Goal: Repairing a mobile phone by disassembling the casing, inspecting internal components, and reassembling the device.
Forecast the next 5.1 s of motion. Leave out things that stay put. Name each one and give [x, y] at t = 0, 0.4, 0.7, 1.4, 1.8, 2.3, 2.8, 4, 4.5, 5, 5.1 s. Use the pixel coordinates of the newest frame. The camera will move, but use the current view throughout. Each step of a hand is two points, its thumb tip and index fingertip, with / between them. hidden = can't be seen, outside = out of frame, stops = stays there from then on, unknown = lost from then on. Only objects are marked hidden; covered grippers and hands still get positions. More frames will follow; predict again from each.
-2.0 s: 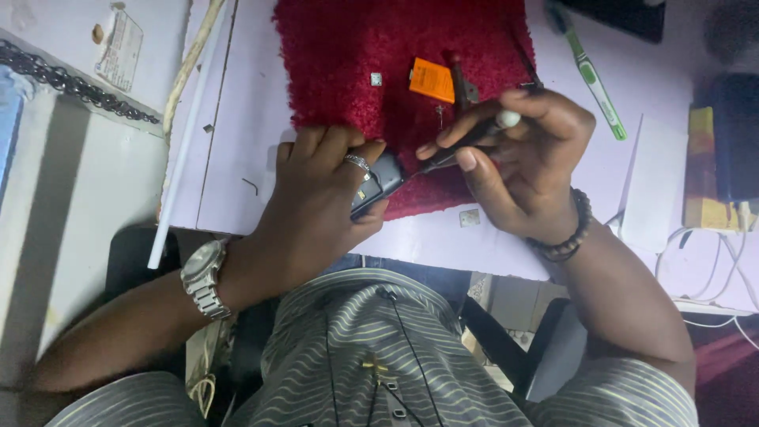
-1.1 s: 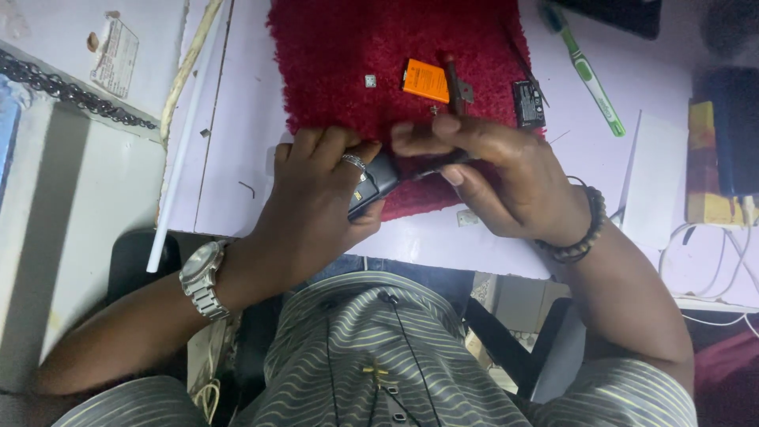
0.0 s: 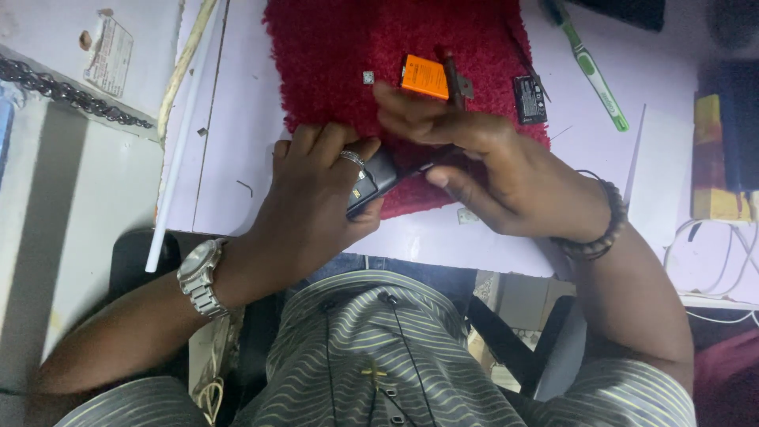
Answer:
black mobile phone: [368, 183] [366, 185] [366, 183] [370, 181] [383, 202] stops
white-capped screwdriver: [434, 160] [421, 169] [419, 170] [533, 88] [481, 99] [463, 114] [456, 142] [421, 195] [417, 192] [472, 116] [485, 147]
left hand: [374, 205]/[375, 144] [375, 207]/[374, 145] [375, 206]/[371, 149] [371, 204]/[375, 145] [368, 234]/[400, 191] [366, 235]/[384, 172] [367, 235]/[384, 177] [372, 236]/[383, 189] stops
right hand: [434, 178]/[418, 134] [404, 199]/[411, 145] [411, 194]/[408, 156] [500, 67]/[586, 53] [453, 102]/[452, 104] [441, 140]/[446, 114] [436, 167]/[433, 152] [415, 207]/[415, 204] [417, 204]/[420, 206] [454, 132]/[434, 134] [466, 138]/[441, 118]

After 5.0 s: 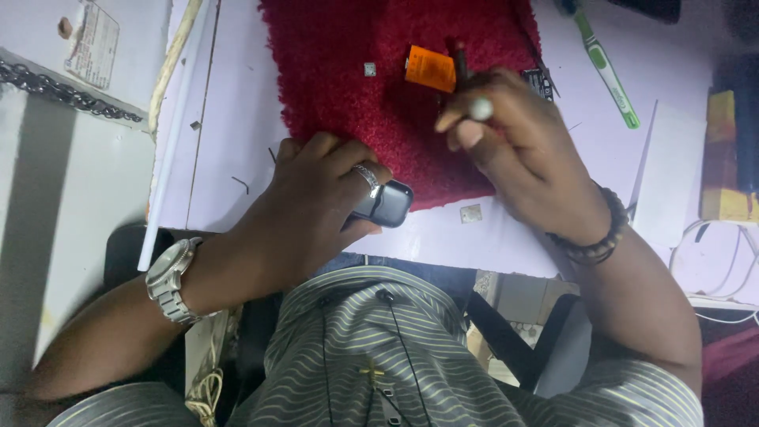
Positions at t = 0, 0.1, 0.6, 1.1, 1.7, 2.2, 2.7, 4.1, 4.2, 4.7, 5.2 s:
white-capped screwdriver: [483, 111] [497, 145] [466, 167] [462, 164] [441, 189] [438, 189] [436, 188] [442, 190] [443, 189] [433, 191] [578, 108]
right hand: [464, 128]/[441, 129] [477, 135]/[450, 113] [440, 181]/[511, 118] [437, 184]/[484, 154] [465, 193]/[432, 176] [420, 238]/[432, 175] [414, 214]/[455, 171] [409, 215]/[445, 203] [421, 214]/[429, 191] [423, 222]/[422, 186] [627, 76]/[633, 47]

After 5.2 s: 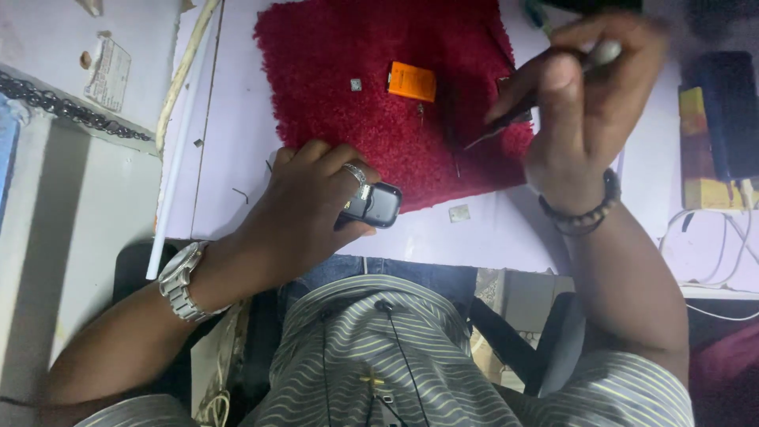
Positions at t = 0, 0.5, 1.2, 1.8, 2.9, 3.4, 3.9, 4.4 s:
black mobile phone: [370, 205] [345, 175] [331, 152] [338, 149] [339, 152] [337, 152] [338, 151] [348, 157]
white-capped screwdriver: [530, 102] [482, 83] [469, 103] [447, 107] [466, 108] [449, 135] [440, 163] [421, 164]
red-capped screwdriver: [449, 119] [449, 119] [425, 114] [414, 130] stops
left hand: [370, 233]/[374, 182] [381, 211]/[334, 157] [343, 160]/[323, 113] [340, 153]/[332, 106] [335, 154]/[335, 115] [335, 153]/[337, 115] [339, 156]/[342, 117] [343, 157]/[348, 133]
right hand: [565, 70]/[571, 47] [437, 94]/[442, 67] [447, 110]/[427, 98] [431, 110]/[426, 109] [455, 109]/[444, 95] [434, 121]/[415, 109] [390, 156]/[391, 151] [374, 166]/[372, 162]

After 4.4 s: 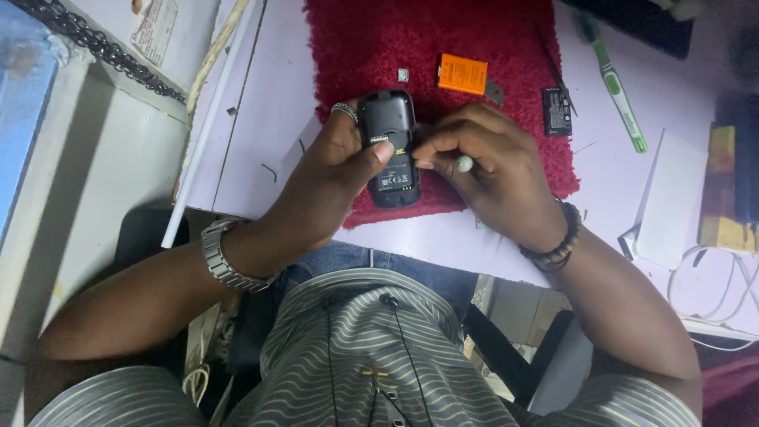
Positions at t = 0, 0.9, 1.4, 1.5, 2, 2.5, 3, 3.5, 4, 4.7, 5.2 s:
white-capped screwdriver: [468, 166] [490, 144] [503, 164] [505, 162] [507, 157] [479, 169] [453, 162] [433, 157] [452, 154] [548, 100] hidden
left hand: [388, 148]/[392, 123] [392, 151]/[397, 116] [394, 149]/[396, 114] [393, 149]/[394, 122] [392, 148]/[394, 122] [394, 149]/[394, 127] [394, 149]/[400, 113] [389, 153]/[396, 116] [391, 150]/[394, 127] [393, 152]/[373, 154] [405, 155]/[407, 109]
right hand: [418, 161]/[418, 157] [477, 140]/[451, 133] [506, 177]/[513, 150] [507, 171]/[514, 145] [509, 165]/[518, 139] [497, 188]/[474, 164] [424, 205]/[460, 177] [426, 187]/[436, 152] [434, 176]/[483, 145] [503, 96]/[624, 51] [446, 83]/[457, 20]

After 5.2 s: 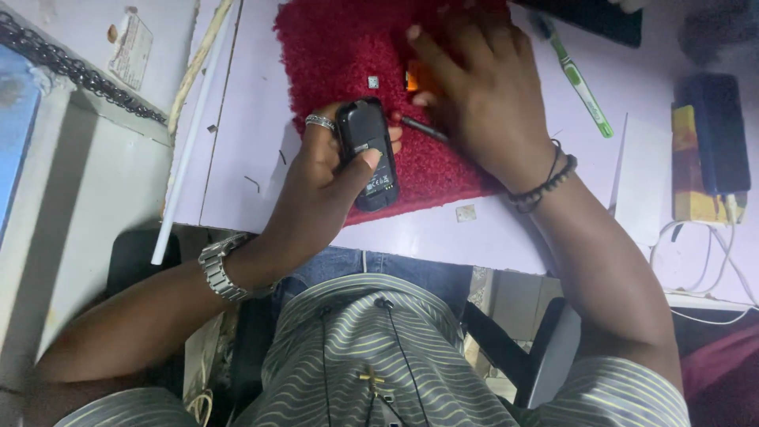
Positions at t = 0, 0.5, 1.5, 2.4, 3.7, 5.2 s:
black mobile phone: [368, 154] [385, 158] [361, 132] [365, 135] [367, 148] [364, 134]
orange phone battery: [417, 77] [456, 84] [391, 139] [387, 160] [360, 168] [363, 159]
left hand: [376, 157]/[375, 115] [397, 189]/[388, 95] [330, 125]/[361, 77] [340, 127]/[367, 86] [345, 135]/[375, 94] [328, 144]/[370, 82]
right hand: [411, 88]/[414, 30] [449, 81]/[447, 74] [406, 157]/[400, 139] [393, 179]/[418, 141] [369, 174]/[375, 142] [342, 230]/[381, 126]

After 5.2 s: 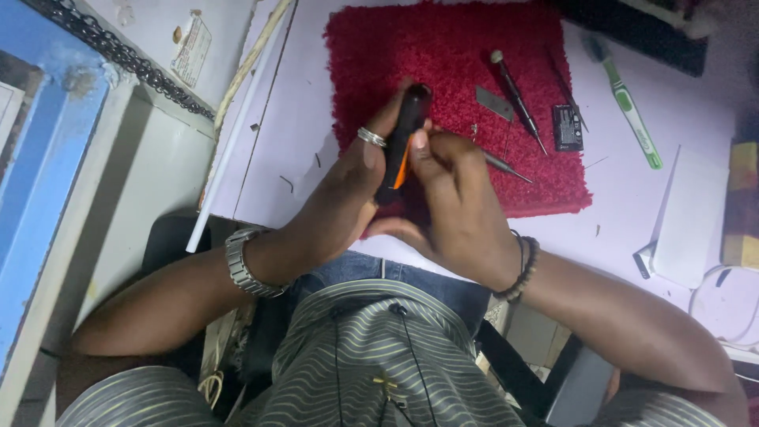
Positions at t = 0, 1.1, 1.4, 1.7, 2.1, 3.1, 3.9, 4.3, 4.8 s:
black mobile phone: [403, 142] [422, 139] [423, 138] [424, 139] [426, 141] [425, 141] [425, 141] [426, 142] [420, 142]
left hand: [370, 152]/[414, 92] [403, 159]/[401, 94] [404, 158]/[402, 94] [403, 160]/[402, 96] [404, 158]/[409, 95] [407, 158]/[406, 97] [407, 159]/[406, 97] [409, 159]/[410, 97] [395, 158]/[396, 95]
right hand: [369, 235]/[421, 136] [434, 167]/[421, 135] [435, 168]/[421, 136] [435, 168]/[420, 136] [435, 171]/[421, 133] [435, 173]/[421, 137] [435, 173]/[420, 134] [435, 173]/[419, 135] [423, 175]/[416, 140]

